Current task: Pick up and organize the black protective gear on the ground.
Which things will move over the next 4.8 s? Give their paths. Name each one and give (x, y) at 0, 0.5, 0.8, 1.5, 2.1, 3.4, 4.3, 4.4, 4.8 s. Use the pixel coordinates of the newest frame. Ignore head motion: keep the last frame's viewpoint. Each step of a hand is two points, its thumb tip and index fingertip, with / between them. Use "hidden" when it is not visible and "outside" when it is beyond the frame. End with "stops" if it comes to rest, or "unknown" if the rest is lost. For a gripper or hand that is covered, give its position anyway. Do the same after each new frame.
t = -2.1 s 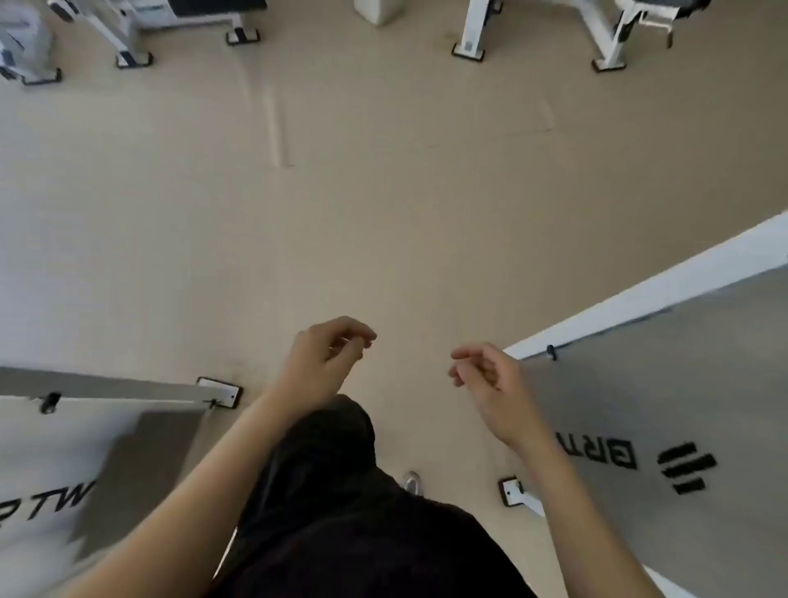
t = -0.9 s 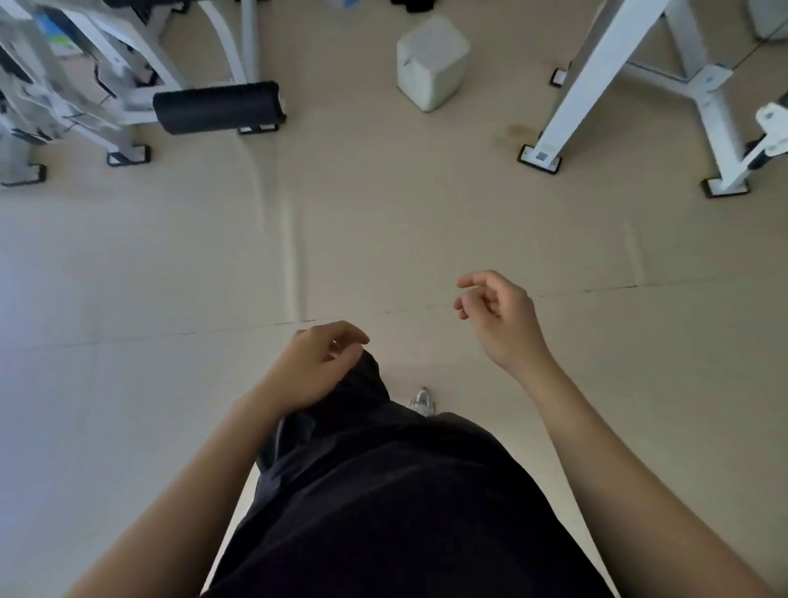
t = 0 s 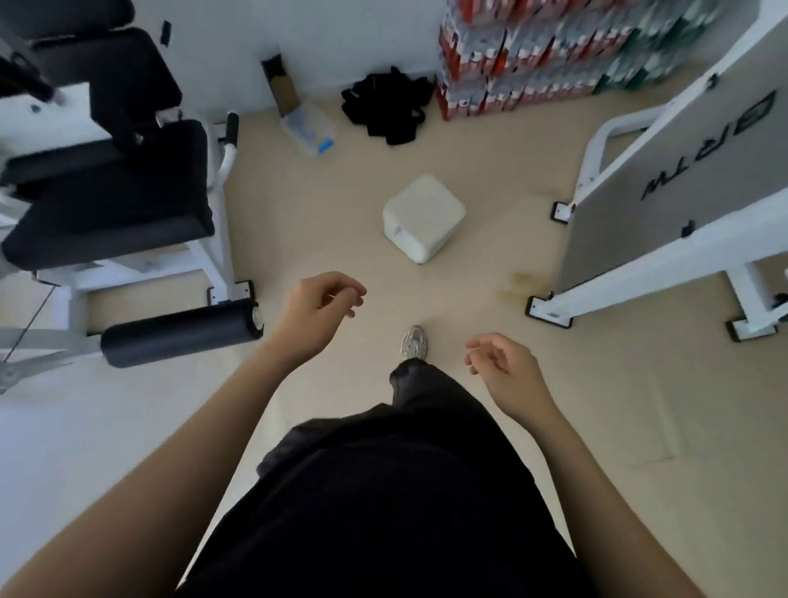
left hand: (345, 295)/(362, 297) (345, 114)/(354, 117) outside outside (380, 35)/(386, 37) (378, 90)/(381, 94) (387, 110)/(377, 112) (389, 111)/(377, 112) (395, 115)/(388, 113)
right hand: (475, 355)/(464, 350) (434, 39)/(425, 40) outside outside (407, 51)/(401, 52) (413, 86)/(415, 86) (404, 120)/(404, 117) stops

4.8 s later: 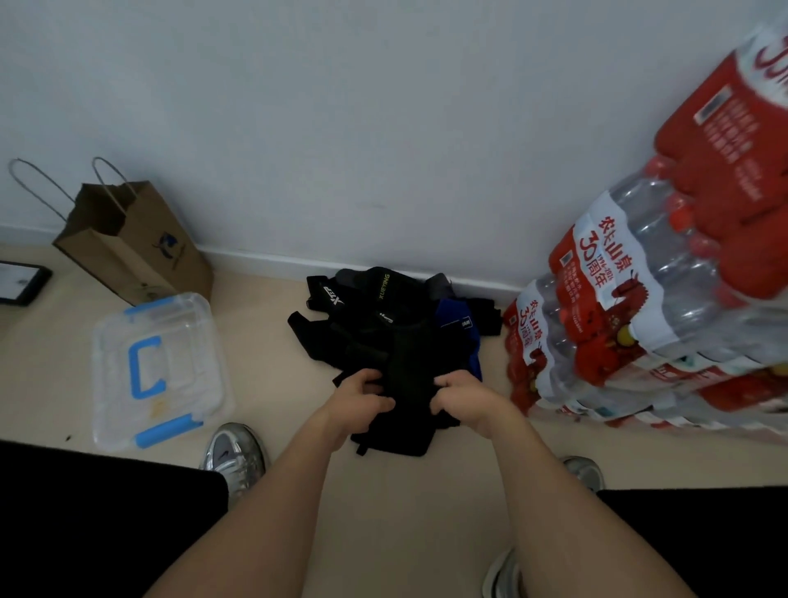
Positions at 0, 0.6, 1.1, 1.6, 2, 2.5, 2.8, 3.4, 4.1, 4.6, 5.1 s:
black wrist wrap with yellow lettering: (412, 367) (407, 392) (433, 397) (441, 427) (415, 356) (397, 352) (393, 391) (422, 453) (406, 418) (389, 422) (387, 416)
plain black strap with thumb loop: (359, 376) (312, 390) (288, 421) stops
left hand: (396, 399)/(384, 373) (381, 395)/(395, 358) (425, 392)/(436, 389) (435, 386)/(437, 381) (384, 329)/(397, 326) (335, 374)/(333, 365) (355, 371)/(330, 374) (412, 471)/(419, 467) (400, 427)/(402, 422) (354, 434)/(365, 439) (358, 444)/(360, 442)
right hand: (432, 412)/(427, 384) (456, 416)/(457, 434) (434, 363)/(420, 345) (433, 375)/(425, 371) (416, 451)/(413, 423) (466, 358)/(468, 365) (430, 410)/(400, 400) (467, 433)/(468, 413) (454, 388)/(436, 393) (465, 377)/(450, 374) (455, 381)/(447, 379)

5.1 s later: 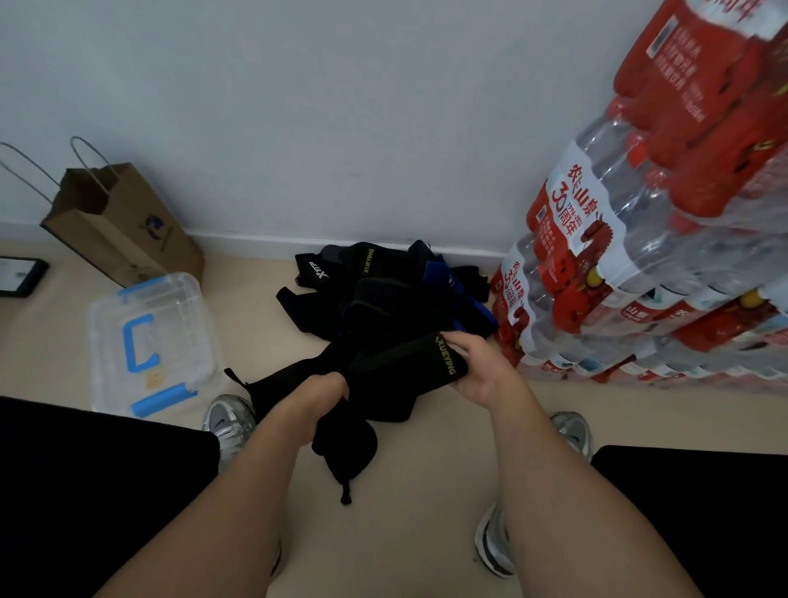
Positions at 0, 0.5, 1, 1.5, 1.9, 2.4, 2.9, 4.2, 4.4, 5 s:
black wrist wrap with yellow lettering: (376, 380) (378, 410) (383, 450) stops
black wrist wrap with yellow lettering: (376, 261) (376, 261) (376, 261) (376, 261) (376, 261) (381, 261) (362, 264) (384, 284) (396, 279) (416, 277)
left hand: (345, 403)/(349, 403) (323, 430)/(347, 424) (321, 450)/(336, 456) (345, 339)/(350, 326) (363, 276)/(363, 276) (365, 256)/(362, 258) (370, 287)/(373, 286) (376, 304)/(367, 301) (382, 293)/(369, 289) (444, 319)/(444, 298)
right hand: (438, 339)/(431, 340) (469, 379)/(473, 382) (481, 421)/(474, 415) (433, 341)/(433, 331) (375, 301)/(378, 285) (388, 326)/(384, 311) (361, 295)/(371, 248) (413, 284)/(412, 288) (430, 280)/(423, 282) (386, 227)/(387, 236)

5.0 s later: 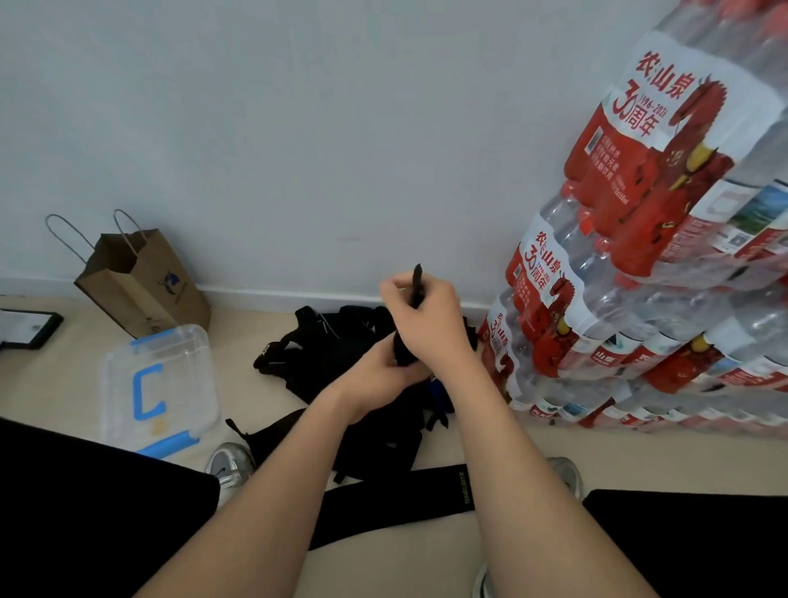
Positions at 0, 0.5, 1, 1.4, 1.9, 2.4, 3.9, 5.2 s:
black wrist wrap with yellow lettering: (408, 327) (377, 350) (357, 340) (380, 351) (353, 336) (366, 339) (392, 332) (334, 595)
blue and black brace: (437, 395) (437, 395) (423, 356) (422, 333) (414, 382) (423, 399) hidden (436, 379)
left hand: (433, 364)/(433, 345) (375, 341)/(370, 343) (356, 334)/(349, 338) (380, 347)/(377, 348) (372, 352)/(356, 356) (376, 354)/(366, 352) (362, 269)/(363, 264) (356, 520)/(339, 515)
right hand: (382, 285)/(383, 292) (395, 387)/(401, 360) (414, 369)/(431, 338) (400, 364)/(420, 335) (416, 363)/(412, 338) (395, 353)/(402, 350) (416, 374)/(412, 364) (429, 486)/(423, 475)

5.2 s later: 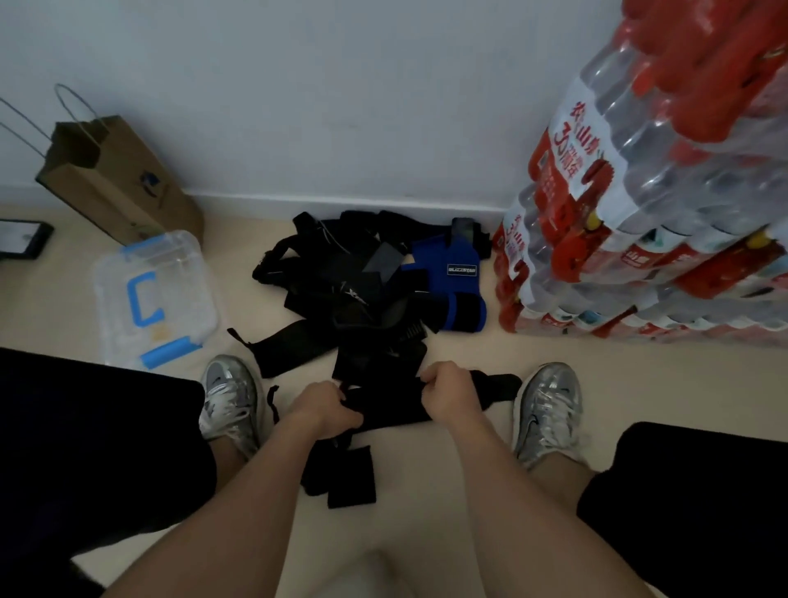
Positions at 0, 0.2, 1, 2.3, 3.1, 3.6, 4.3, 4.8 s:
black wrist wrap with yellow lettering: (396, 403) (376, 404) (379, 421) (453, 404) (431, 389) (433, 377) (425, 295) (415, 253)
black wrist wrap with yellow lettering: (342, 475) (342, 475) (342, 475) (370, 464) (357, 437) (366, 450) hidden hidden
left hand: (360, 419)/(344, 414) (338, 422)/(330, 418) (341, 417)/(330, 429) (397, 362)/(397, 369) (389, 365)/(385, 348) (403, 351)/(376, 352) (441, 280)/(425, 280) (424, 171)/(414, 123)
right hand: (433, 390)/(427, 380) (398, 395)/(397, 377) (377, 418)/(379, 414) (429, 380)/(407, 365) (374, 353)/(376, 354) (406, 329)/(403, 345) (468, 242)/(465, 258) (450, 149)/(470, 131)

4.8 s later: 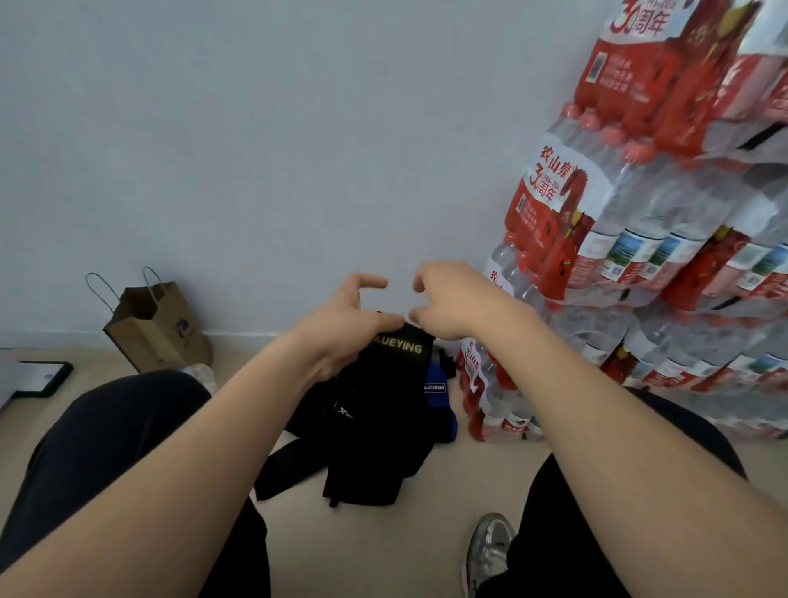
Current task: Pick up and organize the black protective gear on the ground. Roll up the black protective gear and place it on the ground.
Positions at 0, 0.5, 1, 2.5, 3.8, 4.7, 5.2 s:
black wrist wrap with yellow lettering: (396, 370) (385, 297) (412, 305) (284, 389) (250, 330) (245, 303) (238, 307)
black wrist wrap with yellow lettering: hidden hidden hidden outside (269, 472) (260, 437) (252, 436)
left hand: (399, 323)/(392, 298) (368, 262)/(377, 235) (360, 267)/(390, 244) (297, 468)/(285, 463) (235, 278)/(239, 285) (226, 248)/(238, 239) (230, 251)/(236, 251)
right hand: (413, 310)/(424, 300) (394, 236)/(396, 238) (381, 236)/(383, 260) (308, 332)/(298, 345) (254, 267)/(269, 285) (242, 241)/(243, 230) (238, 254)/(249, 253)

